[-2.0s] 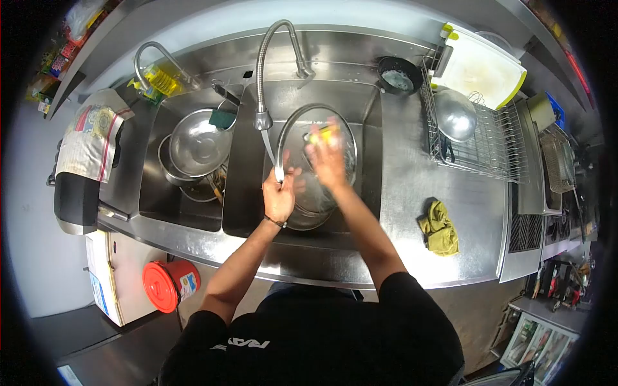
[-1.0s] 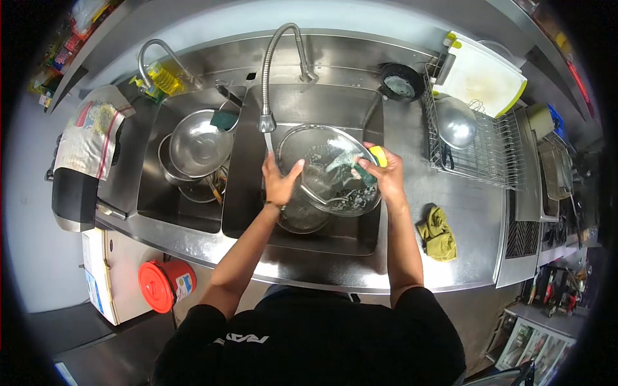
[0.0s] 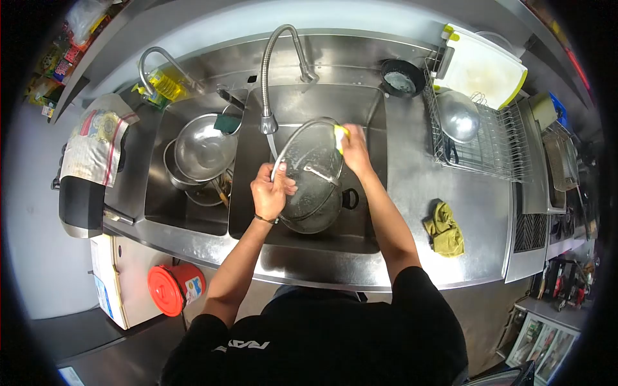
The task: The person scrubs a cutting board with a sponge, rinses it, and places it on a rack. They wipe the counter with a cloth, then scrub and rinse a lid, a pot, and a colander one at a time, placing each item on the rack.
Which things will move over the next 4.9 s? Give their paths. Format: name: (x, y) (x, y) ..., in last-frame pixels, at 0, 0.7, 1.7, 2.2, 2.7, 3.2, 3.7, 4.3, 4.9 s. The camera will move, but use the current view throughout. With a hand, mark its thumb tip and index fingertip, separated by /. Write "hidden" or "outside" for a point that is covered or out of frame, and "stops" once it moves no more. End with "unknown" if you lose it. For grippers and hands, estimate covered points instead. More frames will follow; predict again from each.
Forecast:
round glass lid with metal rim: (308, 170) (308, 151) (311, 161) (321, 166) (323, 177) (311, 180) (316, 185) (300, 185) (319, 162)
yellow and green sponge: (340, 136) (346, 157) (356, 146) (350, 115) (370, 161) (369, 175) (299, 146) (319, 146) (325, 150)
left hand: (284, 162)/(284, 170) (280, 155)/(281, 162) (270, 166)/(274, 173) (294, 168)/(291, 176) (325, 220)/(315, 210) (282, 188)/(274, 163) (294, 200)/(289, 171) (273, 196)/(277, 173) (301, 172)/(298, 165)
right hand: (337, 138)/(338, 127) (342, 153)/(352, 146) (352, 141)/(353, 142) (336, 113)/(341, 110) (373, 158)/(353, 144) (359, 170)/(363, 167) (295, 148)/(292, 142) (311, 130)/(315, 135) (314, 145)/(325, 137)

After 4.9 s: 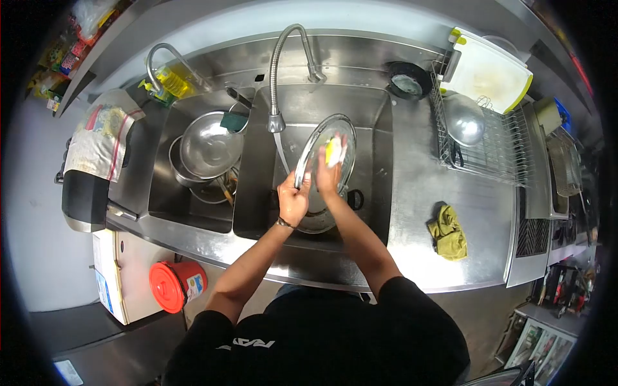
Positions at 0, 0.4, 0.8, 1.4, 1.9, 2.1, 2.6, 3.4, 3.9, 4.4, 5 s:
round glass lid with metal rim: (325, 162) (320, 167) (312, 176) (340, 180) (331, 181) (319, 178) (322, 175) (317, 141) (308, 153) (292, 181) (273, 168)
yellow and green sponge: (332, 151) (312, 151) (288, 170) (390, 174) (337, 145) (353, 140) (326, 147) (345, 163) (339, 170) (406, 72) (402, 83)
left hand: (308, 171)/(305, 164) (294, 172)/(290, 160) (278, 177)/(278, 168) (296, 162)/(283, 157) (300, 158)/(291, 170) (299, 159)/(287, 171) (301, 153)/(292, 164) (280, 149)/(286, 160) (273, 156)/(278, 168) (252, 180)/(258, 193) (232, 187)/(244, 188)
right hand: (321, 145)/(332, 137) (302, 155)/(311, 135) (282, 182)/(282, 158) (369, 172)/(372, 168) (338, 149)/(333, 134) (348, 146)/(340, 133) (320, 168)/(307, 154) (334, 164)/(346, 152) (329, 170)/(343, 158) (392, 68)/(407, 61) (265, 153)/(264, 145)

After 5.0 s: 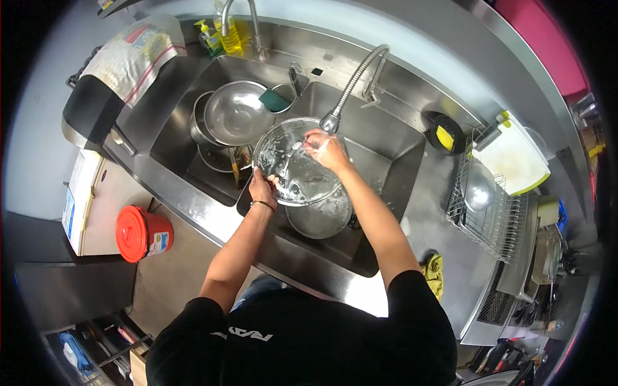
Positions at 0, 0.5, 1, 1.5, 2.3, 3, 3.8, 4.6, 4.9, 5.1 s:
round glass lid with metal rim: (300, 162) (318, 163) (337, 162) (326, 173) (337, 163) (331, 194) (314, 161) (313, 155) (340, 173) (351, 171)
left hand: (253, 164)/(264, 169) (276, 148)/(283, 157) (310, 143)/(314, 149) (300, 159)/(305, 147) (303, 162)/(303, 167) (301, 156)/(309, 164) (280, 148)/(288, 141) (286, 152)/(292, 149) (318, 156)/(318, 156) (331, 146)/(327, 149)
right hand: (305, 146)/(306, 137) (363, 155)/(357, 161) (358, 164)/(358, 159) (311, 195)/(310, 182) (361, 176)/(372, 161) (353, 218)/(354, 194) (342, 175)/(352, 172) (342, 149)/(339, 158) (363, 175)/(357, 181) (371, 170)/(363, 179)

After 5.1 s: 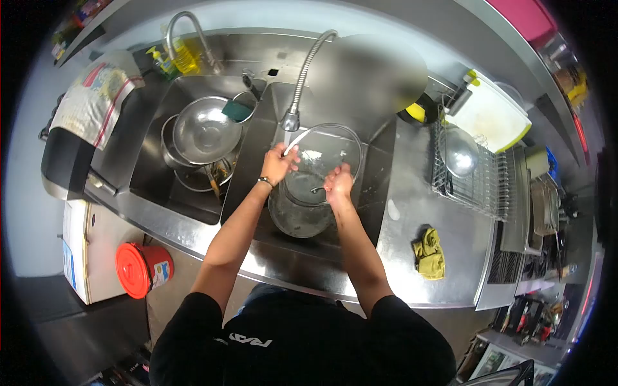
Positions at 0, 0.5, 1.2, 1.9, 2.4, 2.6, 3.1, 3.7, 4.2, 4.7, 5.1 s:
round glass lid with metal rim: (323, 164) (314, 172) (318, 187) (392, 181) (518, 136) (512, 128) (514, 129) (495, 125) (492, 131) stops
steel pot with black handles: (301, 206) (301, 206) (301, 206) (301, 206) (301, 206) (301, 206) (301, 206) (301, 206) (301, 206) (303, 204) (319, 199)
left hand: (297, 144)/(295, 147) (268, 162)/(275, 167) (299, 193)/(293, 194) (294, 254)/(289, 241) (244, 305)/(241, 307) (268, 323)/(264, 326) (262, 322)/(258, 325) (262, 315)/(260, 316) (279, 205)/(272, 199) (271, 192)/(265, 197) (300, 168)/(289, 160)
right hand: (344, 159)/(337, 169) (304, 178)/(310, 183) (308, 215)/(314, 210) (368, 213)/(378, 205) (508, 140)/(509, 150) (504, 130)/(505, 138) (507, 130)/(509, 136) (486, 131)/(493, 134) (477, 202)/(480, 198) (359, 261)/(362, 256) (358, 261)/(361, 256)

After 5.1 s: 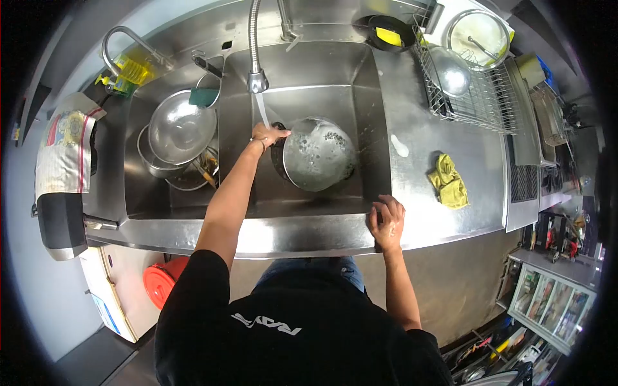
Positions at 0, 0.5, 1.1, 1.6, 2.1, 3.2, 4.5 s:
yellow and green sponge: (388, 37) (388, 37) (388, 37) (388, 37) hidden (383, 34) (317, 161)
steel pot with black handles: (317, 154) (307, 148) (288, 146) (279, 142) (280, 135) (306, 146) (290, 147)
left hand: (286, 129)/(273, 124) (277, 132)/(264, 132) (264, 135)/(254, 136) (291, 133)/(287, 139) (298, 139)/(290, 145) (265, 140)/(255, 141) (268, 139)/(261, 135)
right hand: (376, 208)/(378, 202) (345, 192)/(349, 178) (307, 162)/(310, 147) (290, 173)/(290, 169) (270, 157)/(269, 154) (378, 24)/(384, 25) (312, 170)/(309, 164)

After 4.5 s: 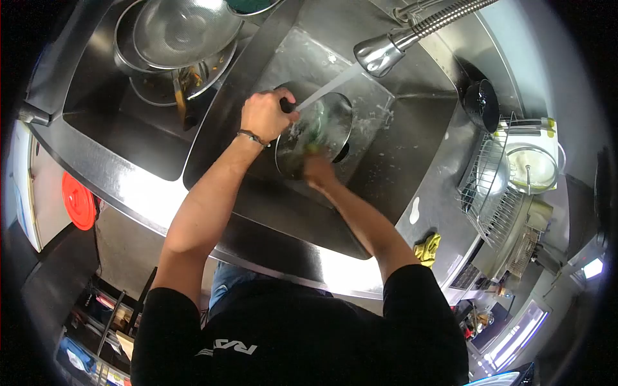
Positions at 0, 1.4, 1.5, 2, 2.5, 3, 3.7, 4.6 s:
yellow and green sponge: (313, 149) (304, 146) (284, 152) (297, 126) (312, 98) (301, 145) hidden (326, 126)
left hand: (294, 110)/(288, 98) (286, 110)/(279, 102) (288, 110)/(280, 102) (290, 110)/(282, 102) (287, 115)/(278, 108) (282, 110)/(272, 103) (293, 115)/(286, 108) (296, 116)/(287, 112)
right hand: (305, 160)/(306, 150) (304, 158)/(307, 143) (288, 161)/(289, 148) (280, 163)/(277, 154) (298, 96)/(307, 93) (300, 154)/(301, 148) (276, 114)/(262, 117) (335, 129)/(329, 119)

